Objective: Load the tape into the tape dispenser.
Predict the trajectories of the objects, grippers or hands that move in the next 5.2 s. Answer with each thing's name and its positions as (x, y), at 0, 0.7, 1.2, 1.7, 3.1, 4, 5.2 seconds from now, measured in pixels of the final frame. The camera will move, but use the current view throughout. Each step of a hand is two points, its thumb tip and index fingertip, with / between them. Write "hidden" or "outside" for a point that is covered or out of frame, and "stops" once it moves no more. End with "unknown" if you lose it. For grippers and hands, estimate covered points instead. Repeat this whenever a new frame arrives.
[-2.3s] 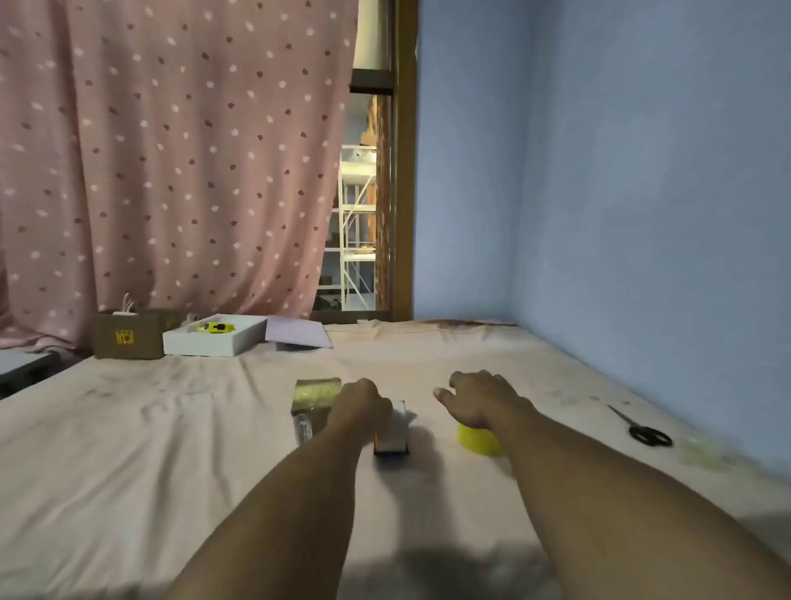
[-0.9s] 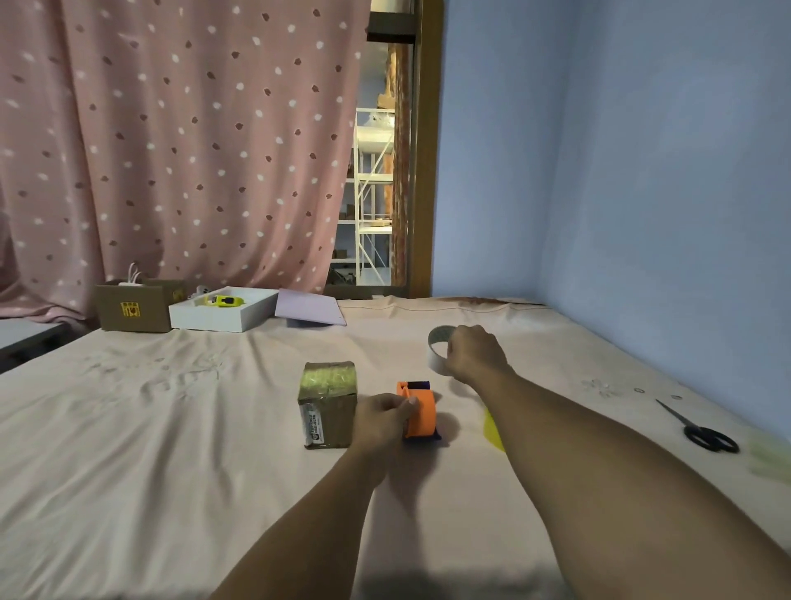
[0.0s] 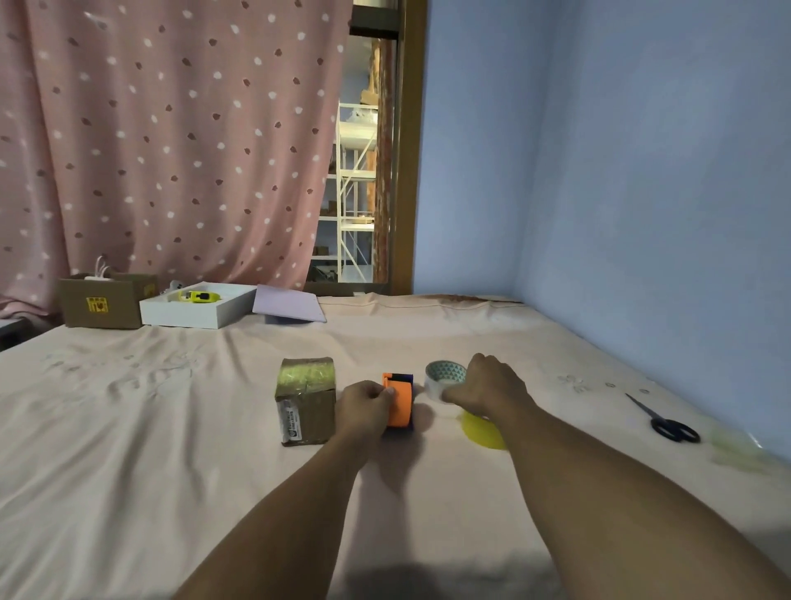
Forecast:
blue and orange tape dispenser: (398, 403) (394, 404) (400, 429) (395, 427) (396, 431) (405, 433) (411, 444)
yellow tape roll: (484, 429) (439, 401) (402, 394) (398, 401) (396, 404) (407, 420) (400, 433)
left hand: (389, 389)/(392, 399) (381, 377)/(387, 390) (387, 375)/(397, 384) (393, 393)/(393, 400) (393, 392)/(393, 404) (403, 397)/(378, 415) (399, 394)/(396, 412)
right hand: (445, 393)/(472, 374) (424, 408)/(438, 409) (396, 392)/(393, 390) (415, 360)/(412, 364) (389, 374)/(395, 367) (401, 379)/(403, 374) (408, 393)/(414, 397)

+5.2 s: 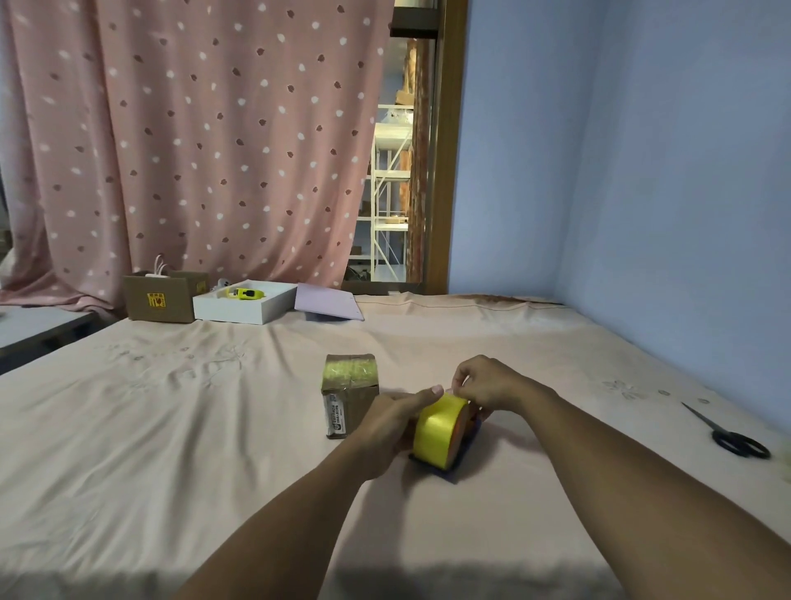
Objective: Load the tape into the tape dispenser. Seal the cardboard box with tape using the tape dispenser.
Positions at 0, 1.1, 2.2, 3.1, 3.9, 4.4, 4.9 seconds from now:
blue and orange tape dispenser: (455, 443) (461, 445) (461, 440) (454, 407) (442, 365) (445, 345) (422, 334)
yellow tape roll: (442, 432) (438, 442) (436, 445) (430, 410) (416, 370) (422, 357) (405, 363)
left hand: (443, 393)/(439, 410) (455, 400)/(439, 416) (449, 415)/(440, 431) (426, 368)/(432, 382) (411, 331)/(428, 347) (415, 312)/(410, 346) (331, 344)/(339, 348)
right hand: (450, 392)/(456, 397) (470, 417)/(471, 416) (465, 399)/(483, 405) (471, 391)/(458, 385) (460, 377)/(433, 365) (417, 365)/(411, 350) (409, 371)/(398, 356)

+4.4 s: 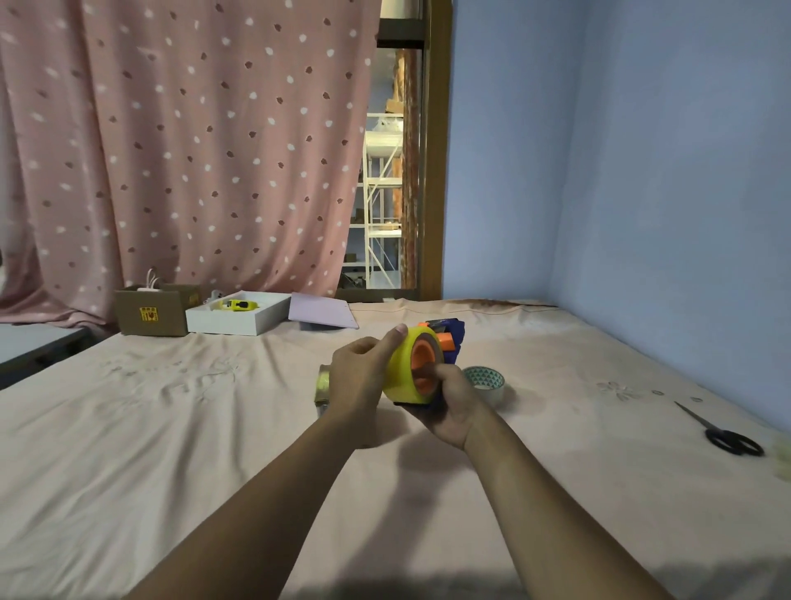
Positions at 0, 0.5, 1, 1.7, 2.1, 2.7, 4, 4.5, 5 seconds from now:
blue and orange tape dispenser: (436, 353) (413, 342) (404, 324) (378, 340) (379, 345) (382, 357) (384, 359) (386, 358) (395, 357)
yellow tape roll: (414, 365) (398, 371) (409, 357) (406, 360) (412, 354) (415, 364) (417, 368) (421, 369) (428, 371)
small cardboard box: (324, 388) (324, 388) (324, 388) (324, 388) (324, 388) (324, 388) (343, 408) (352, 409) (359, 406)
left hand: (405, 321)/(401, 355) (323, 355)/(331, 359) (331, 390)/(346, 376) (317, 346)/(326, 354) (322, 362)/(331, 374) (334, 391)/(338, 388) (343, 390)/(355, 383) (345, 412)/(353, 395) (341, 373)/(351, 367)
right hand: (410, 373)/(403, 358) (401, 379)/(390, 365) (404, 356)/(402, 331) (388, 351)/(363, 316) (392, 352)/(363, 326) (395, 355)/(366, 335) (393, 363)/(367, 334) (396, 365)/(371, 334) (405, 369)/(382, 333)

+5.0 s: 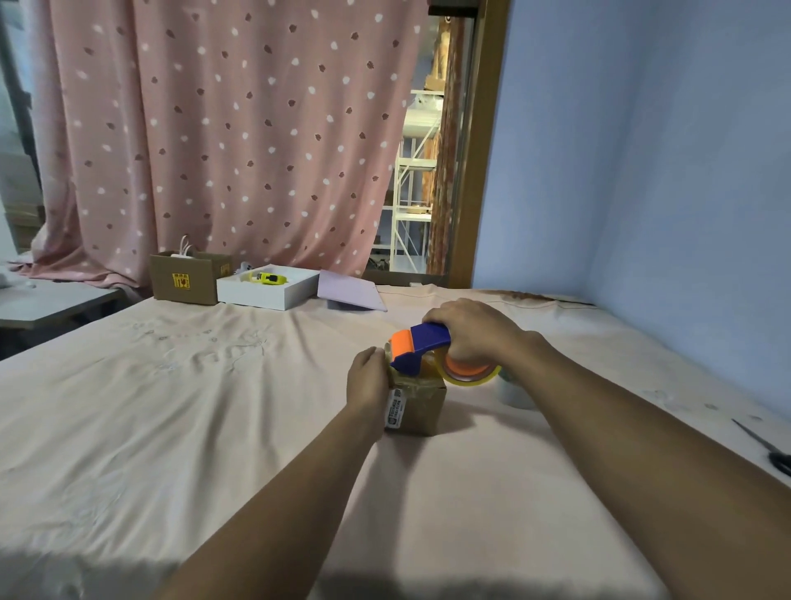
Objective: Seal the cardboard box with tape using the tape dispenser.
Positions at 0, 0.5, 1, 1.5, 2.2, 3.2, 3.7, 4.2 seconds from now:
blue and orange tape dispenser: (434, 345) (439, 345) (493, 341) (516, 355) (524, 379) (520, 381) (492, 381) (477, 402)
yellow tape roll: (468, 362) (474, 364) (529, 362) (553, 381) (561, 394) (557, 403) (492, 411) (469, 430)
small cardboard box: (414, 397) (418, 401) (430, 398) (435, 402) (447, 411) (443, 411) (395, 403) (383, 405)
left hand: (377, 356)/(386, 352) (391, 352)/(403, 369) (398, 358)/(405, 353) (407, 364)/(436, 357) (479, 376)/(455, 360) (476, 377)/(457, 367) (431, 374)/(409, 372) (418, 384)/(404, 368)
right hand: (444, 358)/(421, 319) (450, 356)/(425, 320) (507, 354)/(479, 319) (536, 365)/(506, 337) (530, 379)/(508, 356) (535, 379)/(521, 369) (496, 393)/(497, 398) (463, 413)/(475, 424)

